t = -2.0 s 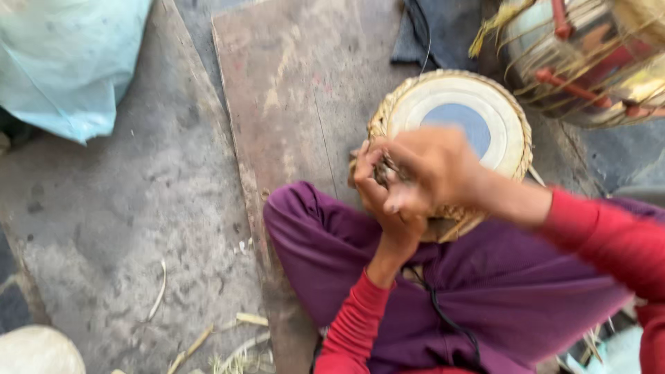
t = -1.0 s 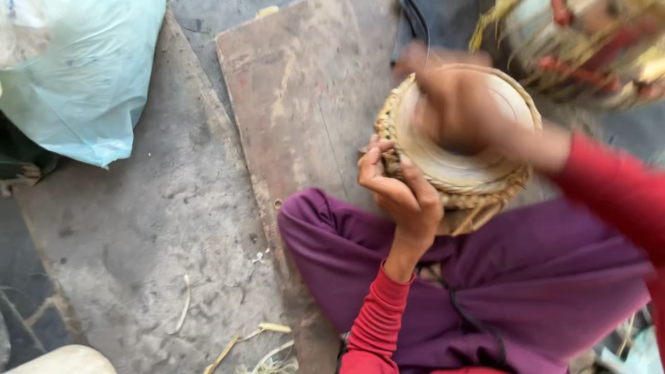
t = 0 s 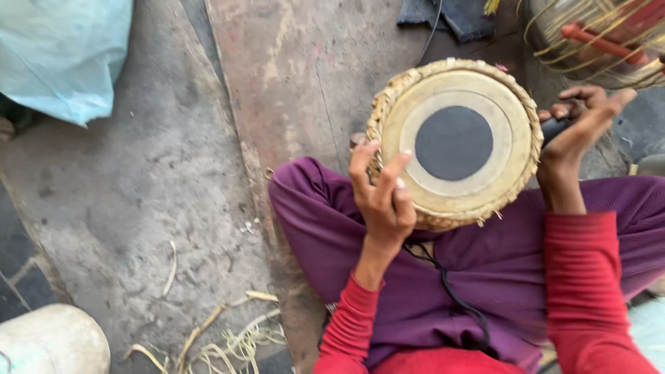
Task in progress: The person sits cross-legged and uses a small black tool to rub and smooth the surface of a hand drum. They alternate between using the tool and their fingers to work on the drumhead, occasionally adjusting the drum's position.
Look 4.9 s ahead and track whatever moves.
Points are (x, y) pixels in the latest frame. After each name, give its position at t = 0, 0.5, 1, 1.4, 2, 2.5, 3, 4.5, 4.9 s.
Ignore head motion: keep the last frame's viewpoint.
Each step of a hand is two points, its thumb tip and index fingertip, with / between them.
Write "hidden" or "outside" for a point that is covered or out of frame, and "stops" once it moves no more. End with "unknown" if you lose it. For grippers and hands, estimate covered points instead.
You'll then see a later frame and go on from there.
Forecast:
small hand drum with black center: (455, 143) (439, 139) (430, 137) (424, 137) (418, 136) (421, 135) (454, 145) (462, 118) (465, 110)
smooth black stone tool: (554, 129) (535, 170) (523, 167) (519, 168) (517, 168) (516, 168) (572, 174) hidden hidden
left hand: (396, 180)/(405, 153) (399, 182)/(408, 151) (477, 178)/(453, 143) (450, 168)/(439, 141) (461, 256)/(409, 193) (455, 232)/(428, 182) (420, 202)/(363, 169) (409, 156)/(382, 124) (418, 159)/(381, 122)
right hand: (635, 97)/(570, 95) (620, 148)/(565, 140) (600, 140)/(548, 136) (591, 139)/(542, 135) (584, 137)/(539, 136) (587, 136)/(540, 136) outside/(630, 143) (430, 89)/(439, 60) (414, 130)/(419, 101)

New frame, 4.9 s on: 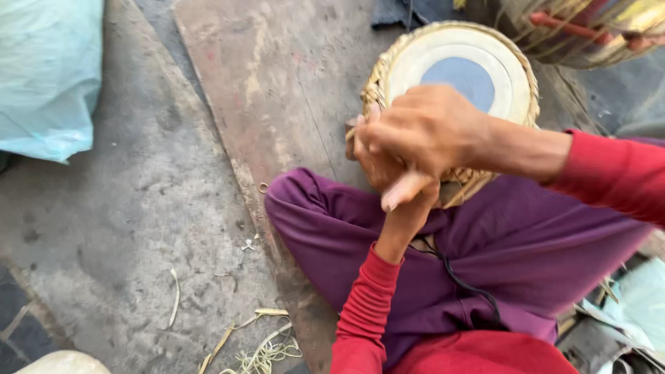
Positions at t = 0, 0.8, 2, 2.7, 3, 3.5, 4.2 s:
small hand drum with black center: (454, 99) (445, 141) (411, 126) (411, 131) (408, 127) (409, 128) (439, 136)
smooth black stone tool: hidden hidden (506, 106) (502, 100) (501, 104) (500, 104) (538, 106)
left hand: (415, 151)/(374, 120) (394, 194)/(378, 156) (519, 193)/(474, 148) (526, 195)/(464, 145) (480, 153)/(435, 110) (410, 154)/(433, 131) (374, 143)/(386, 123)
right hand: (405, 125)/(405, 95) (562, 10)/(539, 10) (578, 71)/(534, 76) (564, 64)/(519, 74) (564, 63)/(521, 74) (556, 63)/(515, 75) (625, 93)/(577, 84)

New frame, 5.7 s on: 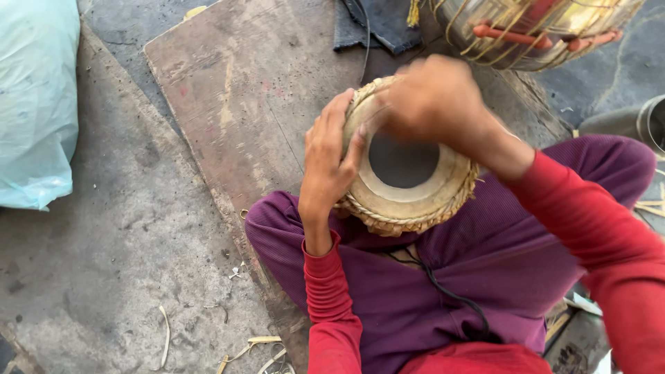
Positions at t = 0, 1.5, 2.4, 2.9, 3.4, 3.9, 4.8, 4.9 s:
small hand drum with black center: (403, 156) (438, 158) stops
left hand: (362, 127)/(345, 88) (395, 144)/(403, 112) (393, 149)/(398, 117) (391, 152)/(391, 123) (390, 152)/(392, 125) (388, 154)/(394, 125) (382, 155)/(367, 127) (384, 156)/(368, 127)
right hand: (370, 135)/(390, 113) (442, 134)/(452, 118) (439, 150)/(445, 134) (427, 236)/(426, 224) (440, 170)/(445, 155) (453, 128)/(459, 113) (438, 140)/(438, 124) (448, 123)/(450, 108)

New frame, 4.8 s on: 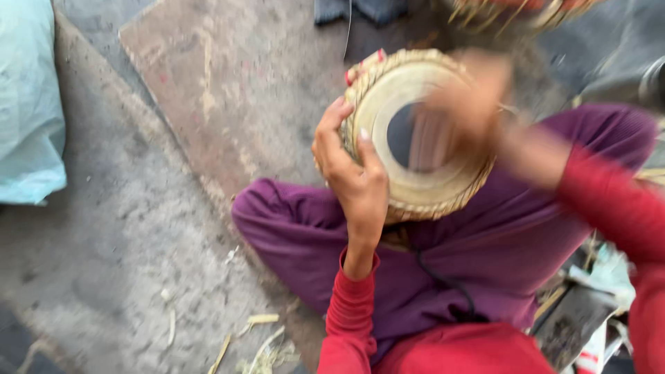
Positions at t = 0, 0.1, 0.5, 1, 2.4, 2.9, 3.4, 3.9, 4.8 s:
small hand drum with black center: (419, 136) (424, 136) (422, 135) (409, 144) (399, 138) (395, 140) stops
smooth black stone tool: hidden hidden hidden (438, 118) (347, 117) (363, 133) stops
left hand: (364, 133)/(345, 103) (366, 134)/(347, 102) (355, 137)/(334, 109) (342, 143)/(331, 125) (367, 109)/(368, 117) (364, 109)/(363, 119) (365, 106)/(362, 121) stops
right hand: (426, 113)/(426, 95) (437, 93)/(438, 76) (413, 219)/(404, 206) (442, 87)/(426, 78) (496, 82)/(451, 79) (489, 86)/(445, 80) (488, 84)/(443, 81) (485, 81)/(440, 80) (491, 83)/(444, 81)

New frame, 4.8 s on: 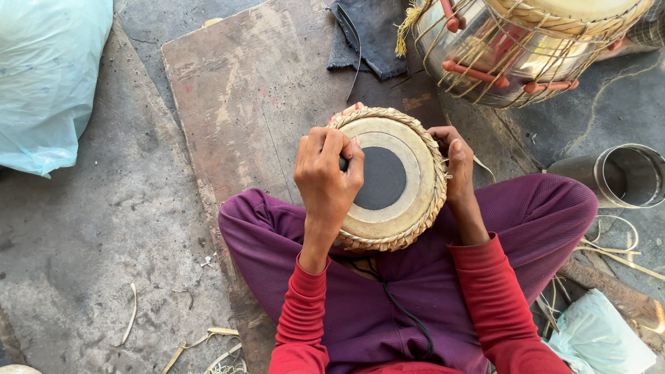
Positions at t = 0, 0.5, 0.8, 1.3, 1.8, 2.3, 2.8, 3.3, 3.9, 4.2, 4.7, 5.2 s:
small hand drum with black center: (375, 178) (377, 178) (377, 178) (377, 178) (377, 178) (377, 178) (377, 178) (377, 178) (373, 179) (371, 177) (349, 158) (344, 151)
left hand: (355, 142)/(344, 155) (355, 141)/(346, 153) (356, 142)/(345, 154) (355, 142)/(345, 153) (356, 141)/(345, 154) (356, 141)/(345, 152) (354, 141)/(343, 153) (354, 142)/(343, 153) (390, 147)/(384, 153) (392, 119)/(386, 118) (340, 73)/(332, 85) (395, 78)/(383, 77)
right hand: (464, 144)/(429, 137) (398, 232)/(409, 190) (397, 231)/(401, 191) (392, 244)/(387, 206) (388, 245)/(382, 206) (407, 272)/(414, 207) (395, 245)/(405, 204) (391, 260)/(405, 219) (414, 230)/(460, 159) (394, 208)/(444, 142) (375, 178)/(428, 128) (364, 189)/(417, 139)

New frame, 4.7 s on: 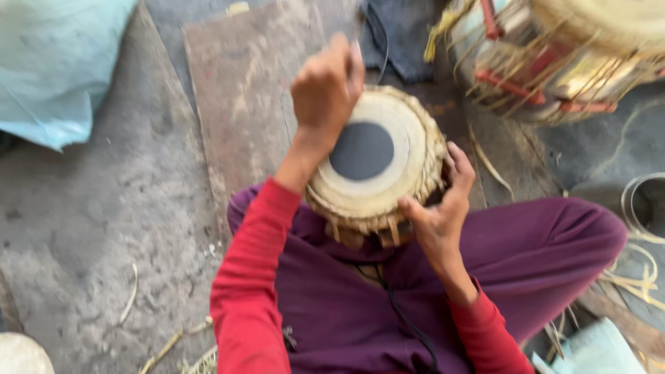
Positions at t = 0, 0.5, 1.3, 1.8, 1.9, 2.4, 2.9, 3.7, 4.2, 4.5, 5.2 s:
small hand drum with black center: (369, 161) (364, 154) (359, 141) (362, 138) (363, 135) (367, 148) (369, 154) (374, 161) (367, 153) (369, 155) (376, 169)
left hand: (368, 73)/(358, 84) (425, 82)/(412, 80) (406, 78)/(398, 48) (414, 57)/(407, 41) (375, 33)/(365, 24) (411, 89)/(397, 55) (395, 77)/(390, 43) (391, 52)/(381, 63) (416, 93)/(411, 89) (396, 62)/(384, 72) (383, 61)/(375, 68)
right hand: (393, 184)/(453, 138) (381, 195)/(441, 148) (381, 174)/(438, 127) (394, 155)/(443, 107) (394, 158)/(439, 105) (408, 175)/(446, 119) (393, 187)/(443, 118) (396, 200)/(454, 134) (399, 199)/(464, 140) (403, 201)/(459, 143) (408, 218)/(451, 154)

